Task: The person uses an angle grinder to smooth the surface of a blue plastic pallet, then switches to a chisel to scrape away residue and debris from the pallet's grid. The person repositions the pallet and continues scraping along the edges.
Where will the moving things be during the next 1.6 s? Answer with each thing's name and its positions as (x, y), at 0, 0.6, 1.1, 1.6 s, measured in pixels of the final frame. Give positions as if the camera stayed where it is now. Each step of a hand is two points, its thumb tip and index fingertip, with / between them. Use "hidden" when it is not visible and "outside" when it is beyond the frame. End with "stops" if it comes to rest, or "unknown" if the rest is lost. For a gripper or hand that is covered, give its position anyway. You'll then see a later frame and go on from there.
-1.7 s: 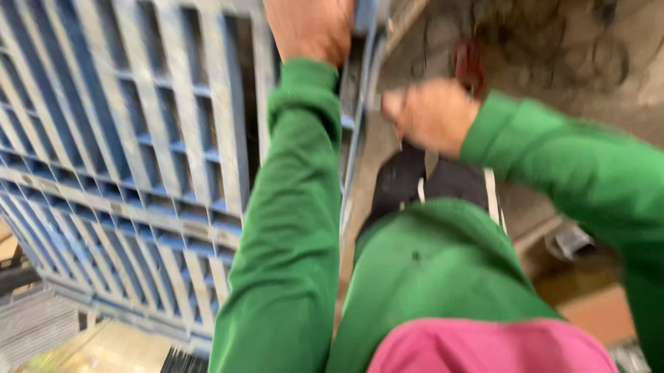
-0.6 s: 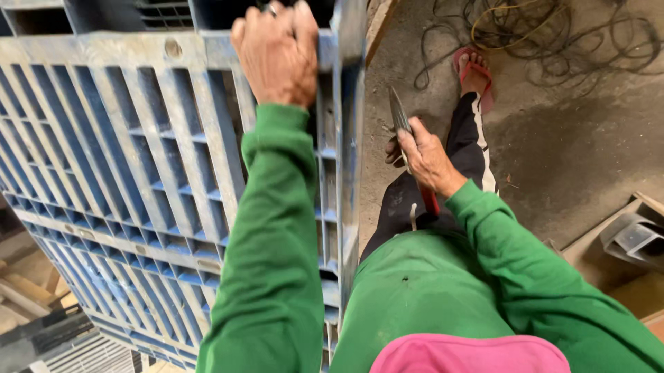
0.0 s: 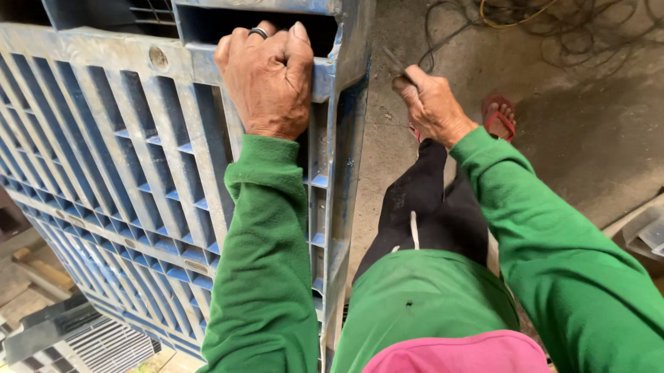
red-handled scraping knife: (420, 98) (399, 106) (437, 126) (461, 91)
left hand: (306, 27)/(297, 63) (298, 26)/(281, 73) (296, 37)/(281, 69) (299, 37)/(292, 68)
right hand: (400, 87)/(404, 92) (378, 90)/(379, 92) (404, 114)/(407, 104) (412, 104)/(402, 97)

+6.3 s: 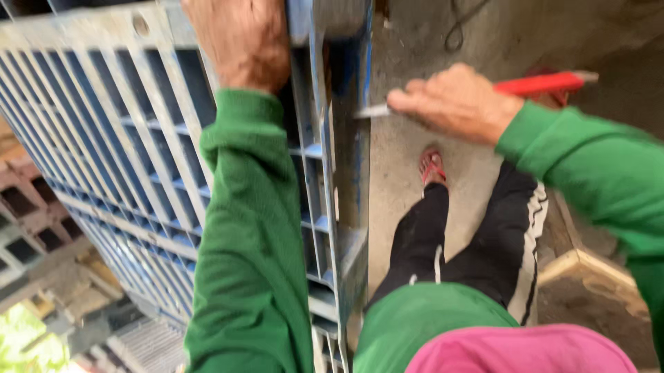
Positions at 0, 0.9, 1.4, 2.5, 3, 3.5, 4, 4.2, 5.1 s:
red-handled scraping knife: (475, 95) (391, 143) (396, 51) (366, 24) (390, 63) (401, 36) (392, 32) (390, 24) (377, 44)
left hand: outside/(253, 6) outside/(261, 28) outside outside outside outside outside outside outside
right hand: (415, 97)/(413, 88) (383, 64)/(376, 80) outside outside outside outside outside outside outside

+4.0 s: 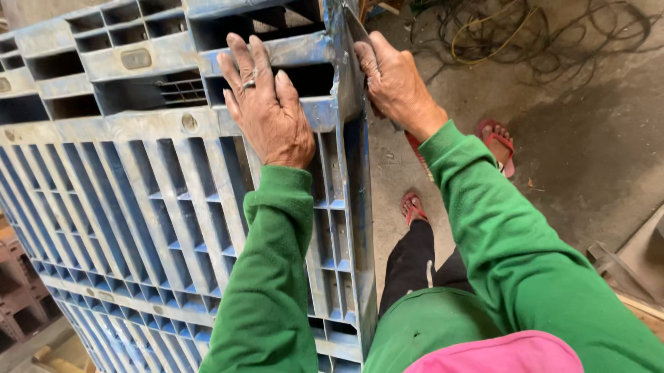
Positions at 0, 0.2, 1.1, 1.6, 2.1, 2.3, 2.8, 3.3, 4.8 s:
red-handled scraping knife: (390, 104) (388, 99) (384, 114) (399, 100) (385, 78) (390, 85) (387, 75) (382, 87) (391, 71)
right hand: (360, 51)/(365, 60) (356, 64)/(362, 65) (357, 73)/(361, 65) (369, 49)/(371, 58) (354, 35)/(360, 41) (361, 40)/(368, 45) (356, 31)/(366, 40) (355, 30)/(366, 36) (361, 37)/(367, 23)

